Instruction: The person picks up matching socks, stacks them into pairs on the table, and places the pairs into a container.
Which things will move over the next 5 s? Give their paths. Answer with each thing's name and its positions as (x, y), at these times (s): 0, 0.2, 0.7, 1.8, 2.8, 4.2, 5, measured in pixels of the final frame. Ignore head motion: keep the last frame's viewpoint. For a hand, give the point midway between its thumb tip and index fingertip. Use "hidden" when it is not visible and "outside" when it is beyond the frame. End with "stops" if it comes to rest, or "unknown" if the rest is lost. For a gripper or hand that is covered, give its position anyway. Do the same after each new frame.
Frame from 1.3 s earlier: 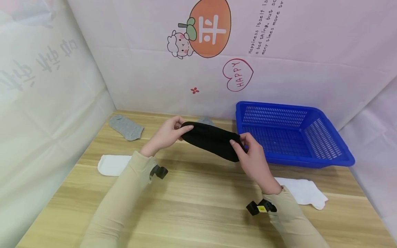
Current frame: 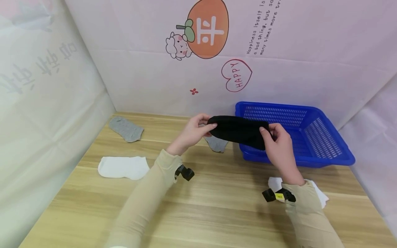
pair of black socks: (239, 131) (244, 128) (252, 126) (276, 102) (298, 89) (287, 120) (286, 133)
left hand: (219, 123) (224, 121) (229, 121) (250, 99) (269, 80) (266, 111) (267, 121)
right hand: (267, 129) (272, 125) (281, 120) (305, 95) (324, 87) (309, 115) (301, 128)

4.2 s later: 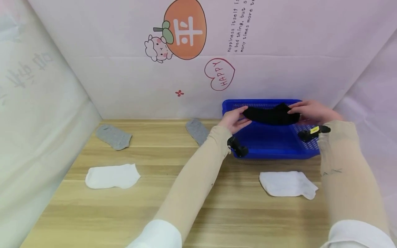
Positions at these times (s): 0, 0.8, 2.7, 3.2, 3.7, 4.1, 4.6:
pair of black socks: (271, 116) (272, 128) (269, 137) (269, 137) (267, 137) stops
left hand: (251, 108) (253, 118) unknown
right hand: (293, 109) (287, 123) (288, 135) (287, 133) unknown

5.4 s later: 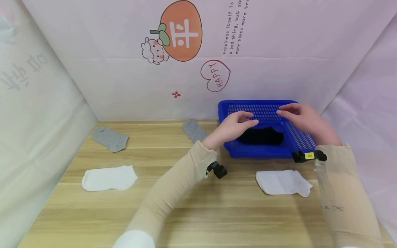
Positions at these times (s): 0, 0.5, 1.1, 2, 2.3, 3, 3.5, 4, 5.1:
white ankle sock: (283, 183) (283, 183) (283, 183) (283, 183) (284, 183) (281, 184) (280, 183) (280, 184) (278, 169)
left hand: (260, 118) (265, 131) (269, 157) (268, 179) (264, 182) (258, 180) (257, 180) (257, 178) (261, 165)
right hand: (282, 110) (286, 120) (297, 135) (302, 163) (304, 171) (302, 179) (301, 181) (301, 182) (303, 168)

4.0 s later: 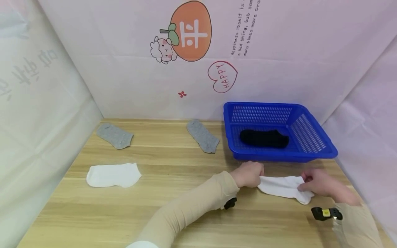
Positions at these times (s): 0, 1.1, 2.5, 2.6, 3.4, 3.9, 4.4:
white ankle sock: (285, 187) (285, 172) (251, 150) (248, 149) (232, 148) (220, 150) (211, 162)
left hand: (261, 180) (266, 168) (232, 139) (230, 136) (208, 137) (199, 146) (190, 156)
right hand: (306, 186) (308, 172) (271, 150) (269, 149) (257, 144) (248, 148) (235, 158)

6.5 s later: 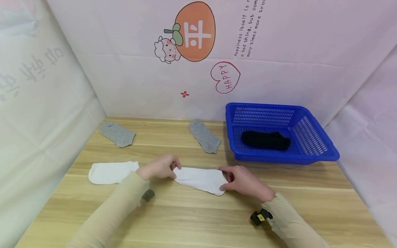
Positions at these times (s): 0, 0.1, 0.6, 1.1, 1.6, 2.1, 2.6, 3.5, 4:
left hand: (182, 174) (181, 174) (177, 172) (174, 171) (178, 172) (182, 172) (180, 171) (178, 170) (166, 159)
right hand: (223, 178) (222, 178) (221, 177) (221, 177) (219, 179) (219, 179) (220, 179) (217, 173) (212, 166)

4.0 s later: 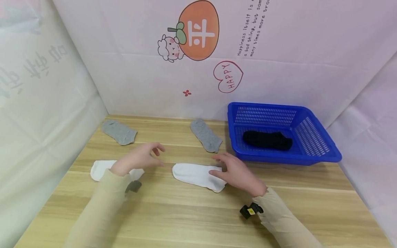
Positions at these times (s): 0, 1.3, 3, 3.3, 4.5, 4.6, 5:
white ankle sock: (104, 169) (104, 169) (116, 171) (116, 171) (120, 168) (120, 167) (124, 158)
left hand: (168, 158) (121, 142) unknown
right hand: (214, 165) (182, 145) (141, 167) (142, 170) (148, 173) (148, 172) (151, 162)

